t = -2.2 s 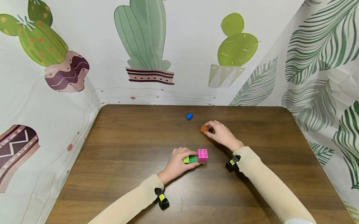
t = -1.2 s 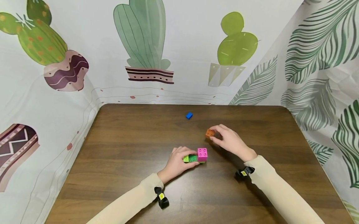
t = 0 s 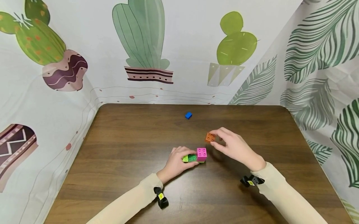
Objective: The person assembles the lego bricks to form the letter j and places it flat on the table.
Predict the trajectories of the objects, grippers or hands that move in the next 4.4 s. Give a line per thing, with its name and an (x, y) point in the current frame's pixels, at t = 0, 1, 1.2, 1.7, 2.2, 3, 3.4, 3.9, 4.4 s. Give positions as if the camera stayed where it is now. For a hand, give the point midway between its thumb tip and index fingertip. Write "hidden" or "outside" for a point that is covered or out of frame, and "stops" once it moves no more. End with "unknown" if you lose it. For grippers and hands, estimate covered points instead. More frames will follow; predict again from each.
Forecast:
orange lego brick: (210, 137) (206, 144) (206, 146) (204, 149) stops
right hand: (211, 139) (208, 147) (207, 148) (205, 151) (205, 152) stops

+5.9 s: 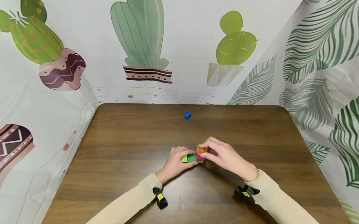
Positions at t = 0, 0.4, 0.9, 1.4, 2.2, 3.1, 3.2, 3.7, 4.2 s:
left hand: (197, 159) (197, 159) (197, 159) (197, 159) (197, 159) (192, 159) (192, 158) (191, 158) (188, 160)

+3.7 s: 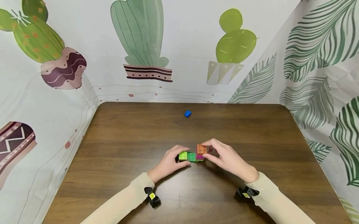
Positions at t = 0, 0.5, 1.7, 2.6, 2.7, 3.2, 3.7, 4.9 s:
orange lego brick: (202, 149) (201, 145) (199, 131) stops
green, lime and pink lego assembly: (195, 157) (195, 156) (196, 150) stops
right hand: (204, 152) (203, 147) (202, 131) (199, 132) (200, 132) (200, 133) (199, 132) (192, 116)

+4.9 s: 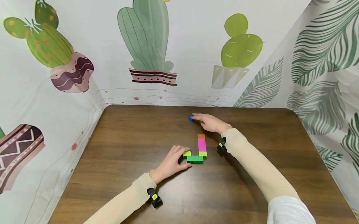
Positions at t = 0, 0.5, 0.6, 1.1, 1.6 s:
blue lego brick: (191, 118) (196, 123) (197, 125) (200, 129) (200, 130)
right hand: (197, 119) (201, 124) (202, 125) (206, 130) (207, 132)

